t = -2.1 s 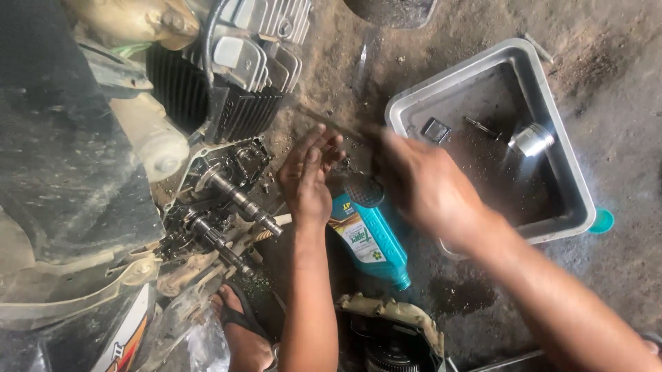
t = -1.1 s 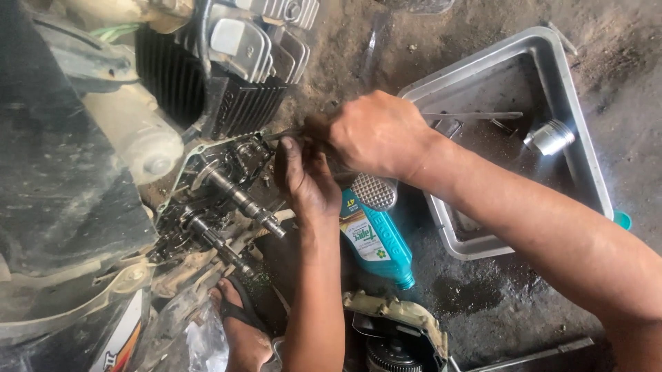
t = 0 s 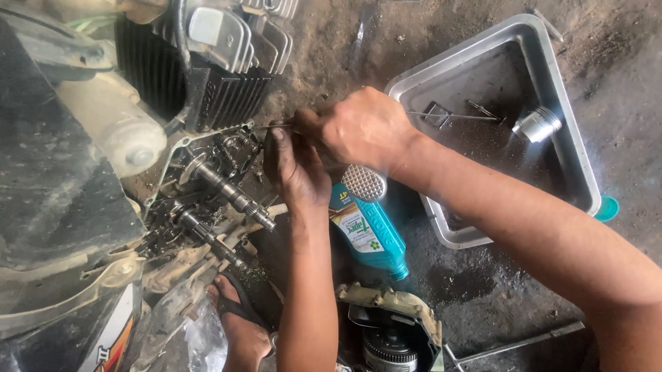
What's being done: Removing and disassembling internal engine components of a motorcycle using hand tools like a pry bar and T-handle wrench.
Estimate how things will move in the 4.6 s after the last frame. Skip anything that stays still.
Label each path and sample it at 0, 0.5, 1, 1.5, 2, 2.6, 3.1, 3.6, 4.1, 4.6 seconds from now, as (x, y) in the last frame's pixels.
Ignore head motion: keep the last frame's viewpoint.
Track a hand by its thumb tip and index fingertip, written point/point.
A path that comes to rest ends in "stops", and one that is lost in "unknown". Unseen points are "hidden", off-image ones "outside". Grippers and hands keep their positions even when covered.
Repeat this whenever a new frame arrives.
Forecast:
long flat steel blade: (405, 114) (396, 108) (275, 128) (400, 113) (396, 114) (267, 128) (407, 125) (390, 131) (388, 111) (268, 138)
left hand: (279, 131)/(287, 123) (276, 127)/(287, 121) (277, 135)/(277, 124) (281, 129)/(289, 136) (278, 132)/(281, 128) (270, 135)/(288, 140) (272, 128)/(274, 136) (273, 129)/(277, 139) (262, 132)/(274, 131) (277, 131)/(277, 126)
right hand: (318, 133)/(340, 142) (316, 135)/(340, 142) (328, 131)/(346, 140) (316, 138)/(338, 141) (321, 138)/(344, 144) (318, 119)/(345, 130) (314, 146)/(337, 149) (293, 136)/(306, 148) (307, 141)/(324, 152) (325, 128)/(345, 148)

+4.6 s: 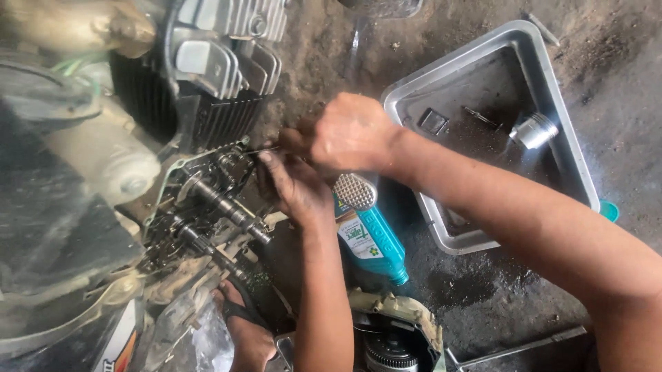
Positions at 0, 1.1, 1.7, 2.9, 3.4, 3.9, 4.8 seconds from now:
long flat steel blade: (264, 151) (416, 144) (385, 109) (401, 137) (404, 155) (401, 145) (420, 173)
left hand: (271, 145)/(271, 140) (294, 155)/(294, 143) (261, 159)/(278, 130) (273, 157)/(272, 136) (266, 147)/(265, 143) (276, 150)/(276, 142) (310, 177)/(318, 157)
right hand: (320, 139)/(341, 158) (320, 148)/(335, 147) (315, 155)/(339, 169) (303, 164)/(336, 162) (305, 170)/(333, 160) (300, 172)/(336, 175) (331, 161)/(336, 163)

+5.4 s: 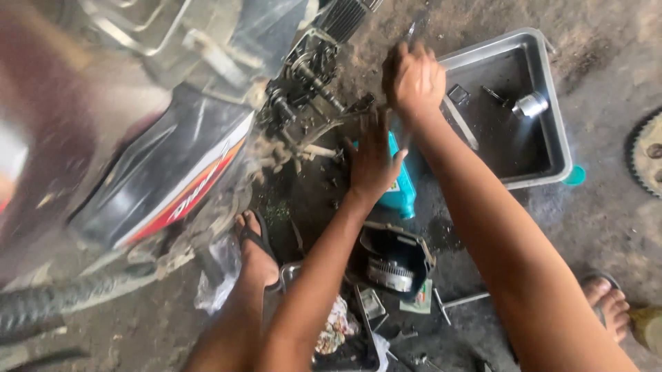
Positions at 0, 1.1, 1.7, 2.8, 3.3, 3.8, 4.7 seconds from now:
long flat steel blade: (453, 116) (458, 283) hidden (316, 301) (356, 280) (408, 253) (446, 264)
crumpled patterned rag: (333, 327) (333, 327) (338, 297) (311, 345) stops
left hand: (407, 150)/(383, 113) outside/(185, 357) outside outside (288, 289)/(286, 277) (299, 246)/(291, 247) (291, 239)/(285, 236)
right hand: (400, 61)/(402, 64) (444, 208)/(444, 208) (322, 283)/(327, 282) (311, 305)/(315, 308) (356, 212)/(353, 214) (414, 188)/(407, 193) (445, 204)/(451, 207)

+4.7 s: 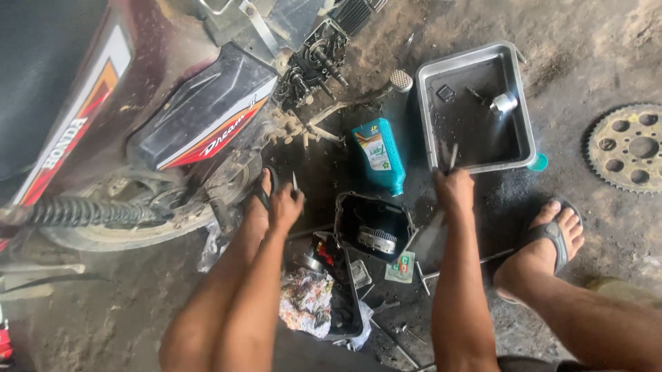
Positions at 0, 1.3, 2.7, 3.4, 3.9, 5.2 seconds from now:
long flat steel blade: (434, 222) (446, 181) stops
short pointed scraper knife: (295, 186) (314, 134) (281, 101) (280, 99) (284, 98) (289, 81)
left hand: (300, 192)/(294, 191) (282, 114)/(287, 118) (279, 106)/(286, 106) (278, 106)/(288, 105) (287, 105)/(296, 103) (288, 84)/(292, 84)
right hand: (437, 168)/(443, 174) (322, 144)/(319, 133) (295, 116)/(293, 109) (298, 118)/(296, 109) (297, 110)/(292, 103) (299, 77)/(307, 73)

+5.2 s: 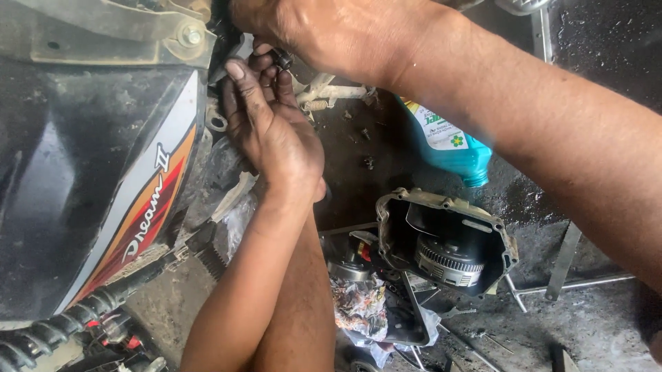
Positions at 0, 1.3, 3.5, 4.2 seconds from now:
short pointed scraper knife: (236, 55) (239, 81) (233, 49) (229, 47)
left hand: (233, 72)/(246, 58) (242, 85)/(227, 75) (237, 62)/(242, 53) (235, 62)/(245, 50)
right hand: (256, 35)/(273, 19) (284, 65)/(295, 47) (332, 18)/(336, 7) (366, 59)/(367, 50)

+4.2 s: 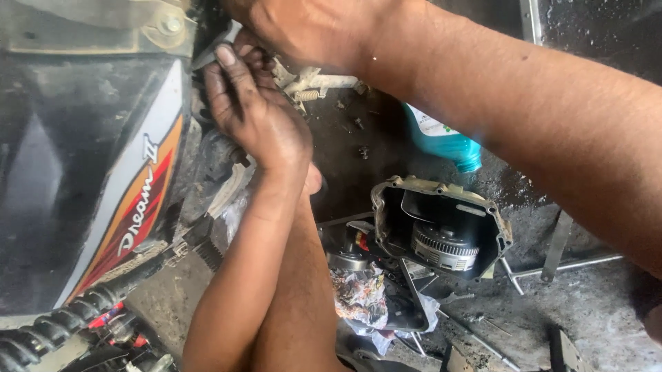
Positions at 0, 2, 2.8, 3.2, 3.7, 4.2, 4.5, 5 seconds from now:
short pointed scraper knife: (219, 43) (216, 60) (227, 95) (279, 118) (226, 99) (210, 100) (205, 109) (200, 103)
left hand: (224, 58)/(234, 45) (221, 70)/(223, 56) (234, 107)/(238, 79) (236, 103)/(260, 102) (231, 113)/(259, 80) (214, 110)/(271, 116) (206, 135)/(252, 123) (213, 124)/(242, 121)
right hand: (359, 51)/(360, 42) (262, 28)/(256, 14) (245, 72)/(284, 85) (301, 137)/(322, 123) (240, 127)/(260, 100) (222, 149)/(242, 113) (212, 173)/(236, 143) (218, 164)/(237, 147)

